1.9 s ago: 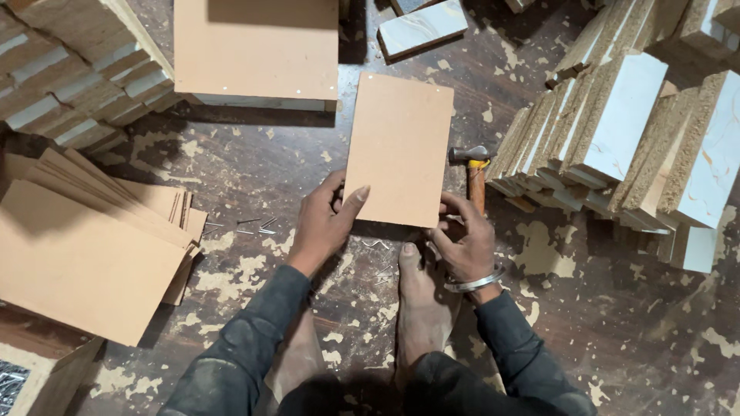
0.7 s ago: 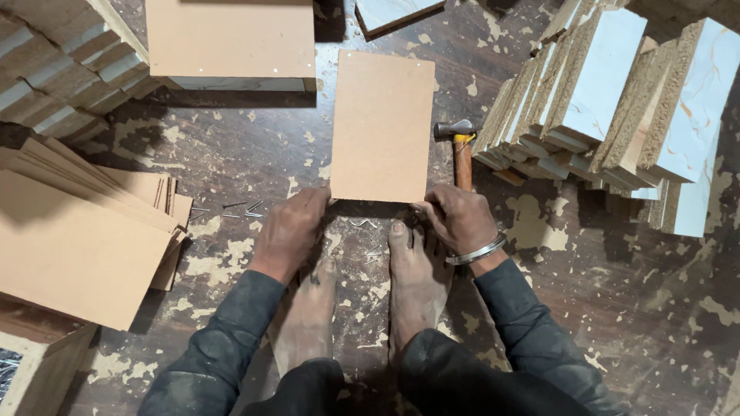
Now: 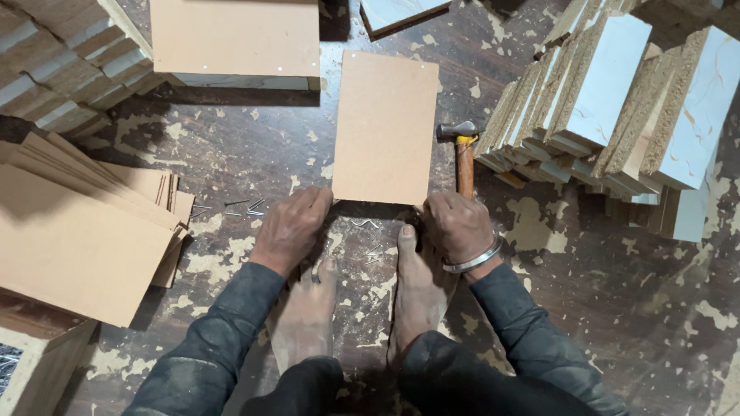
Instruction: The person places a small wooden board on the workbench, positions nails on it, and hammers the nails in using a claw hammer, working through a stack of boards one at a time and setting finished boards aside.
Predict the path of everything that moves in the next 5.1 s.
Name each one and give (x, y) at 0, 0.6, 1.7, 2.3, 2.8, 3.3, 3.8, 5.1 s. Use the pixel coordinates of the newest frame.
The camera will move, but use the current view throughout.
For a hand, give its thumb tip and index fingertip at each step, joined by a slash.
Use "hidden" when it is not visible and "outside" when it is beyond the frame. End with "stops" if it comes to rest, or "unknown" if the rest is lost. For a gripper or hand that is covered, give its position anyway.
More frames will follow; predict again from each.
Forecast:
wooden-handled hammer: (465, 176) (465, 176) (475, 211) (475, 252) (481, 264) (477, 273) (464, 259) (484, 190)
small steel nail: hidden hidden hidden hidden (400, 244) hidden hidden (416, 198)
left hand: (315, 202)/(321, 195) (314, 205)/(321, 188) (369, 246)/(361, 230) (356, 235)/(362, 226) (396, 245)/(396, 233) (412, 205)/(419, 194) (411, 198)/(413, 186) (332, 198)/(348, 172)
right hand: (429, 207)/(437, 209) (420, 210)/(434, 204) (483, 252)/(480, 258) (487, 304)/(481, 303) (476, 306)/(469, 304) (479, 313)/(484, 310) (473, 300)/(477, 293) (428, 204)/(437, 198)

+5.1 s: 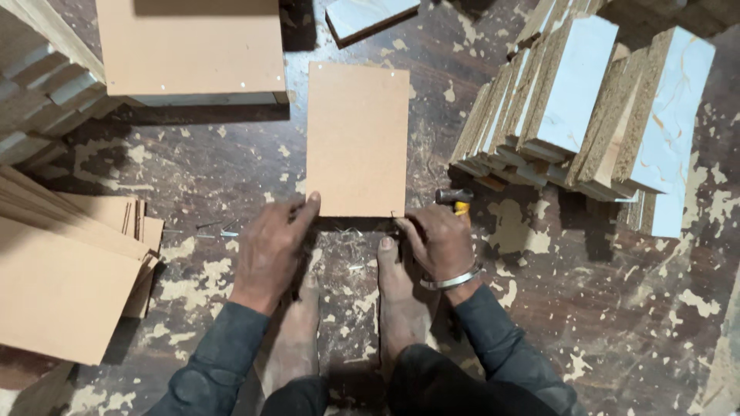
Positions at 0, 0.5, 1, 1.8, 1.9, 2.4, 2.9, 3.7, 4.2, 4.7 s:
wooden-handled hammer: (459, 203) (459, 203) (459, 203) (459, 203) (458, 255) (459, 276) (464, 279) (475, 293) (467, 267) (458, 282)
left hand: (301, 221)/(315, 193) (286, 218)/(309, 195) (293, 212)/(307, 201) (281, 218)/(304, 195) (281, 216)/(306, 193) (290, 228)/(306, 204) (281, 221)/(303, 199) (276, 224)/(301, 202) (293, 228)/(308, 208) (339, 277)/(358, 260)
right hand: (401, 220)/(410, 213) (398, 215)/(405, 211) (398, 216)/(404, 210) (447, 255)/(473, 232) (444, 280)/(473, 256) (464, 321)/(460, 315) (459, 318)/(459, 305) (458, 315)/(461, 298) (466, 305)/(470, 298) (457, 314)/(459, 317)

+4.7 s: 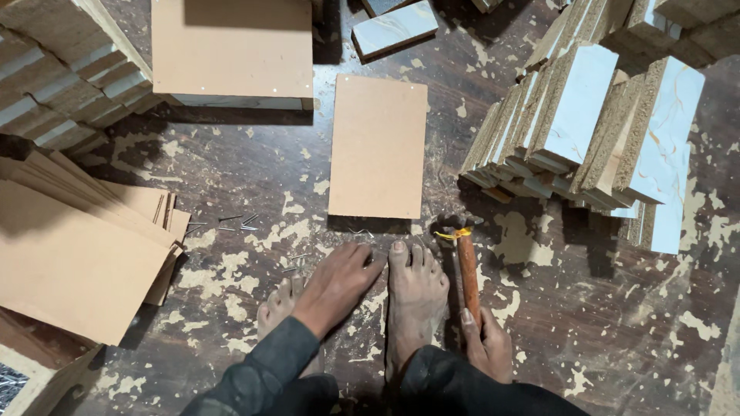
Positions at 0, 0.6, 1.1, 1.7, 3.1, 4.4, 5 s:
tan wooden board panel: (378, 147) (378, 147) (378, 147) (373, 142) (372, 142) (377, 144) (361, 198)
wooden-handled hammer: (468, 283) (468, 283) (440, 272) (404, 260) (390, 251) (460, 256) (449, 283)
small steel nail: hidden hidden (347, 221) hidden hidden hidden (323, 264)
left hand: (357, 270)/(375, 255) (359, 258)/(368, 249) (339, 226)/(346, 216) (334, 212)/(334, 203) (323, 214)/(323, 193) (341, 206)/(332, 194) (288, 185)/(297, 194)
right hand: (467, 313)/(468, 317) (465, 315)/(467, 324) (447, 308)/(447, 299) (423, 292)/(426, 276) (413, 279)/(412, 260) (457, 279)/(454, 297) (436, 220)/(446, 193)

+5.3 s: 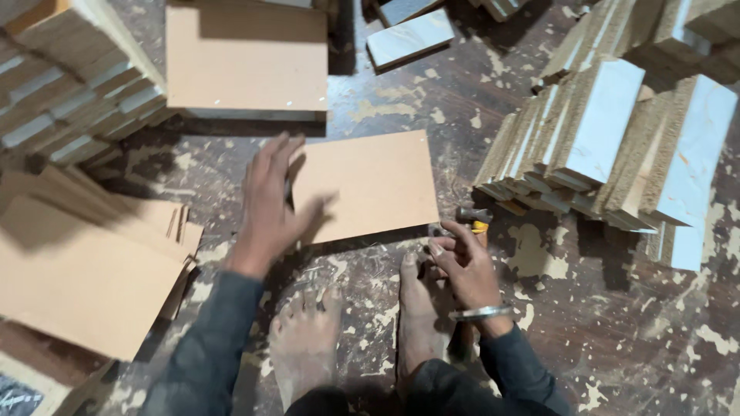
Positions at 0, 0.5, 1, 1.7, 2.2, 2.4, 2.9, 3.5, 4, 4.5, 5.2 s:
tan wooden board panel: (364, 186) (381, 187) (394, 171) (384, 172) (383, 167) (384, 166) (385, 167) (384, 168) (385, 168) (384, 169) (385, 174)
white laminated chipboard strip: (687, 245) (700, 232) (543, 300) (389, 229) (397, 223) (392, 222) (393, 217) (389, 223) (388, 220) hidden hidden
left hand: (330, 198)/(298, 139) (350, 245)/(342, 182) (350, 221)/(348, 170) (334, 222)/(330, 174) (333, 220)/(329, 177) (333, 227)/(329, 181) (337, 223)/(331, 186) (333, 229)/(328, 191) (334, 225)/(328, 190) (335, 226)/(329, 192) (336, 218)/(322, 185)
right hand: (438, 250)/(444, 224) (659, 241)/(732, 237) (592, 332)/(577, 319) (427, 243)/(428, 225) (437, 237)/(442, 222) (441, 233)/(445, 219) (452, 216)/(463, 203) (449, 211)/(455, 200) (455, 209)/(455, 203) (454, 209)/(452, 198) (440, 208)/(435, 203)

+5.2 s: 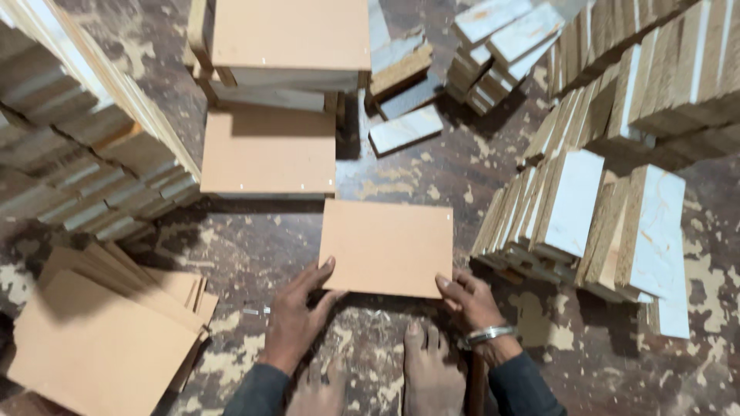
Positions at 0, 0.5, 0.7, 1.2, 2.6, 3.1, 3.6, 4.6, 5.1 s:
left hand: (341, 291)/(329, 260) (341, 292)/(330, 259) (338, 288)/(323, 257) (338, 288)/(327, 259) (337, 266)/(308, 247) (344, 244)/(336, 241) (337, 276)/(334, 272) (328, 277)/(329, 277) (334, 276)/(336, 279)
right hand: (438, 279)/(435, 273) (444, 279)/(438, 266) (446, 274)/(442, 263) (447, 280)/(444, 245) (447, 259)/(432, 249) unknown

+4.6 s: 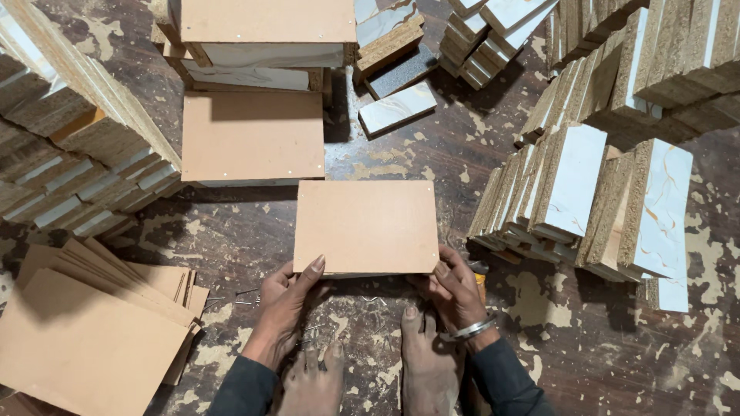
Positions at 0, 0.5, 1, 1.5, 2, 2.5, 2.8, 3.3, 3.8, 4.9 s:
wooden-handled hammer: (479, 289) (479, 289) (479, 289) (479, 289) (479, 289) (479, 289) (479, 289) (479, 289) (479, 289) (472, 353)
left hand: (320, 263)/(322, 262) (327, 263)/(330, 264) (328, 264)/(330, 264) (330, 267)/(331, 266) (327, 266)/(313, 259) (317, 285)/(291, 244) (306, 291)/(313, 262) (298, 301)/(310, 263) (307, 302)/(309, 266) (305, 338)/(302, 328)
right hand: (437, 269)/(430, 252) (445, 258)/(428, 234) (446, 260)/(431, 238) (446, 258)/(430, 239) (423, 266)/(429, 251) (417, 275)/(432, 247) (419, 283)/(431, 247) (434, 285)/(433, 274) (429, 291)/(435, 275) (468, 345)/(487, 325)

